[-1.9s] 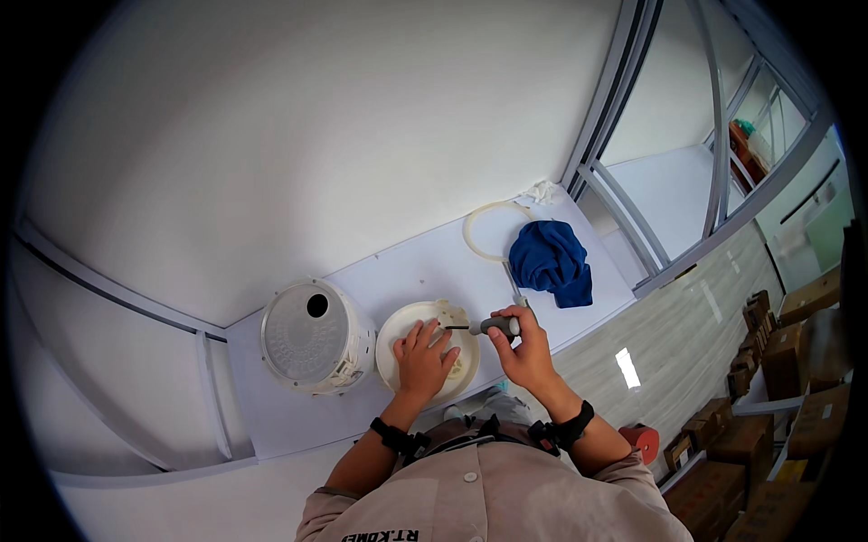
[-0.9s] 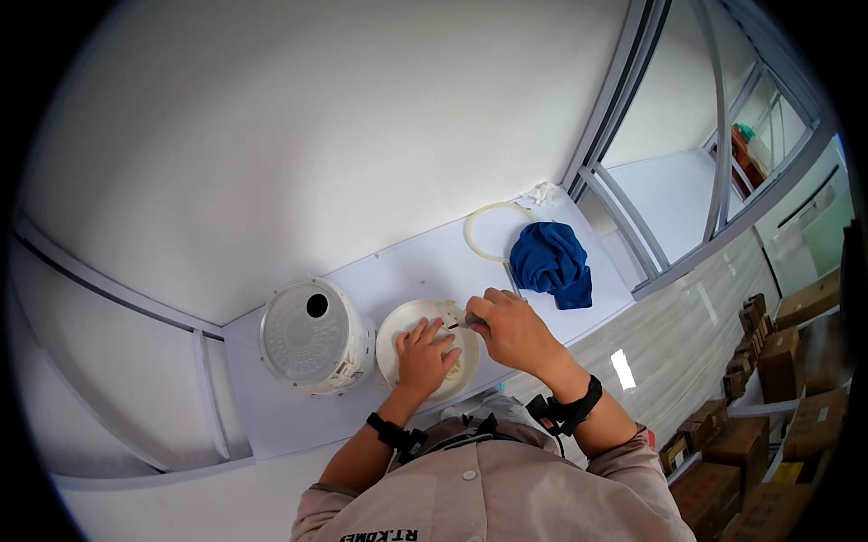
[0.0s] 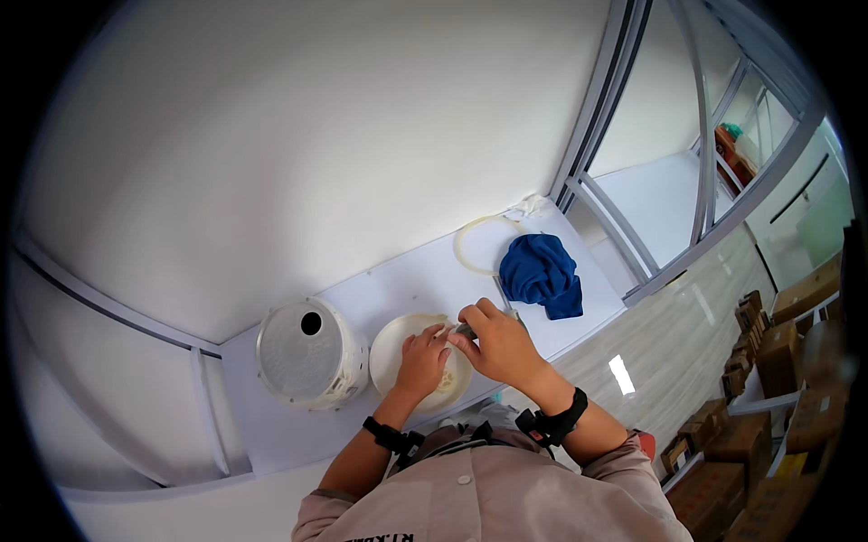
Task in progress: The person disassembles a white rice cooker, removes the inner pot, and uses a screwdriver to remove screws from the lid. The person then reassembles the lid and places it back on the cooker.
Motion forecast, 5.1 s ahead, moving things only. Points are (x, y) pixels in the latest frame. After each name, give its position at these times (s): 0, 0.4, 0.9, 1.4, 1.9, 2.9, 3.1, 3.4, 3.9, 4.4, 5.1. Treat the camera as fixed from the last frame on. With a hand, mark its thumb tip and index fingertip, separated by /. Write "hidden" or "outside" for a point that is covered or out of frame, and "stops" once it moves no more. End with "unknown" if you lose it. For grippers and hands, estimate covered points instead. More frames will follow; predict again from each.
grey-handled screwdriver with black shaft: (461, 331) (468, 321) (470, 327) (464, 325) (475, 322) (452, 320) (448, 318) (451, 310) (454, 311) (481, 320) (572, 293)
left hand: (450, 351)/(448, 332) (448, 342)/(445, 337) (451, 342)/(446, 339) (445, 343)/(445, 336) (444, 346)/(443, 334) (444, 351)/(442, 342) (444, 351)/(441, 344) (443, 352)/(441, 348) (443, 349)/(437, 345) (452, 345)/(446, 341) (489, 347)/(490, 344)
right hand: (456, 341)/(464, 321) (463, 331)/(468, 306) (462, 328)/(474, 299) (472, 335)/(461, 299) (469, 315)/(490, 298) (453, 322)/(448, 285) (448, 322)/(441, 287) (450, 321)/(446, 279) (454, 319)/(451, 280) (488, 325)/(497, 289) (578, 299)/(590, 263)

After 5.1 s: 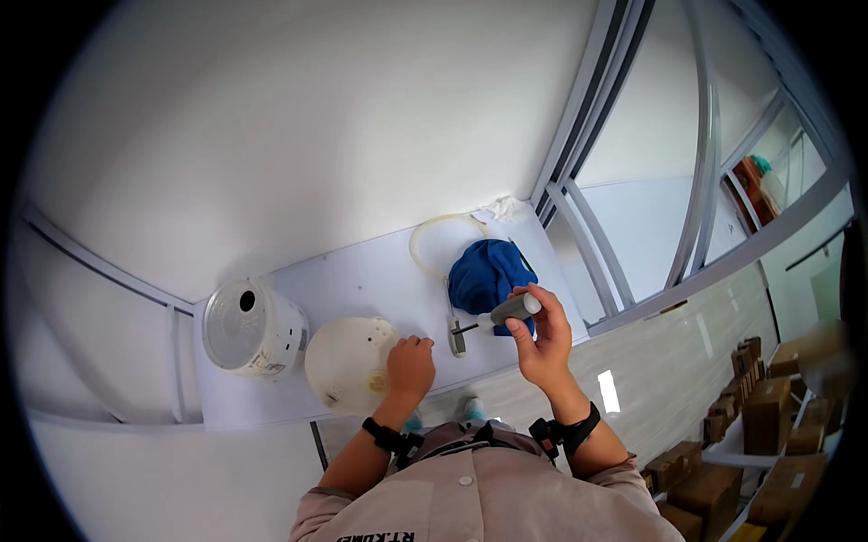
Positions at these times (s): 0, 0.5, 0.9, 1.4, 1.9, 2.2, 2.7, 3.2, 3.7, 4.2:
grey-handled screwdriver with black shaft: (498, 316) (505, 304) (444, 318) (404, 334) (399, 336) (389, 335) (386, 331) (378, 331) (378, 324) (384, 325)
left hand: (428, 350)/(430, 346) (421, 348)/(422, 338) (372, 352)/(365, 345) (377, 343)/(372, 337) (382, 345)/(377, 337) (386, 346)/(381, 339) stops
right hand: (506, 323)/(525, 286) (513, 311)/(527, 273) (457, 332)/(472, 302) (414, 345)/(423, 319) (404, 347)/(419, 321) (384, 342)/(405, 323) (380, 328)/(405, 319) (387, 338)/(377, 320) (385, 324)/(382, 306) (384, 323)/(393, 307)

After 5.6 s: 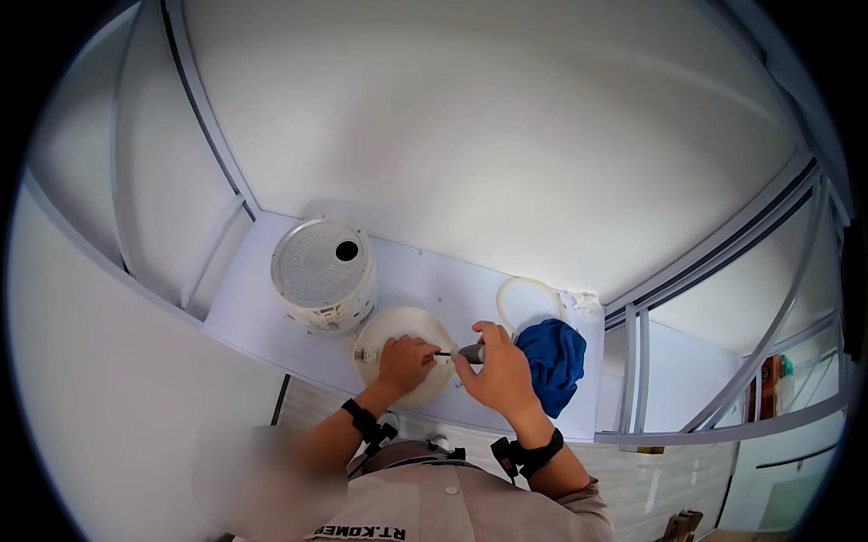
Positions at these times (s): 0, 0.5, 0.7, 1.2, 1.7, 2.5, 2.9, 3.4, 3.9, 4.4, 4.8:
grey-handled screwdriver with black shaft: (464, 354) (458, 355) (460, 355) (513, 352) (515, 379) (488, 363) (485, 359) (487, 359) (489, 368) hidden hidden
round white rice cooker lid: (404, 356) (403, 356) (404, 356) (405, 358) (400, 360) (400, 360) (400, 360) (399, 358) (424, 346) (519, 342) (541, 339)
left hand: (433, 363)/(436, 354) (433, 357)/(431, 354) (433, 356)/(430, 354) (435, 353)/(430, 352) (473, 379)/(470, 378) (439, 376)/(439, 369) (356, 375)/(330, 363) (356, 375)/(348, 379) (379, 363)/(381, 372) (462, 346)/(453, 342) (516, 386)/(523, 347)
right hand: (461, 359)/(474, 339) (464, 367)/(463, 345) (467, 366)/(466, 345) (519, 362)/(537, 346) (512, 390)/(531, 388) (476, 396)/(476, 387) (470, 395)/(473, 380) (462, 400)/(472, 377) (489, 380)/(496, 345) (524, 408)/(522, 355) (511, 403)/(537, 350)

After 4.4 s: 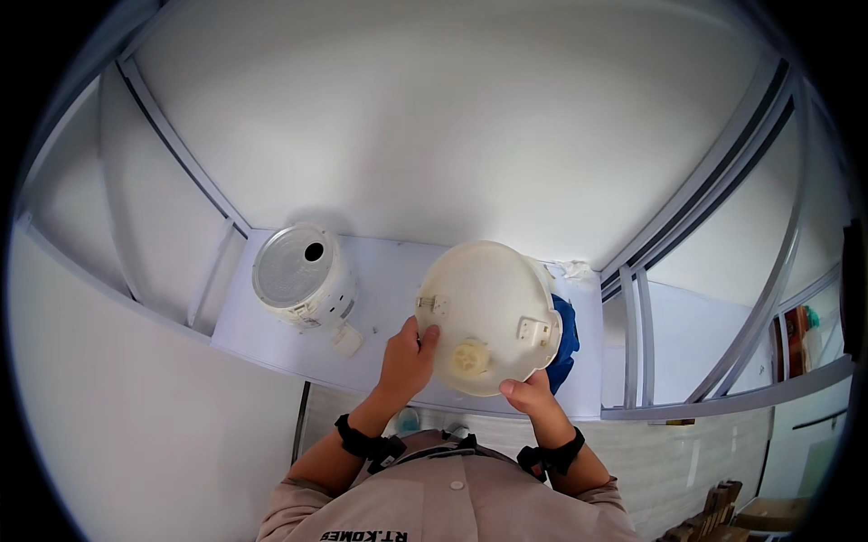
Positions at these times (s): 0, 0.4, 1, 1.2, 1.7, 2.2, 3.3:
round white rice cooker lid: (487, 318) (507, 313) (480, 331) (468, 343) (459, 333) (441, 314) (429, 318)
left hand: (433, 328)/(427, 325) (486, 364)/(487, 322) (449, 372)/(460, 346) (447, 385)/(460, 362) (445, 381)/(448, 359) (437, 356)/(432, 336) (424, 356)/(422, 334)
right hand: (498, 387)/(497, 332) (484, 382)/(511, 326) (467, 383)/(494, 331) (454, 383)/(474, 346) (437, 354)/(460, 335) (427, 331)/(438, 319) (437, 336)/(452, 326)

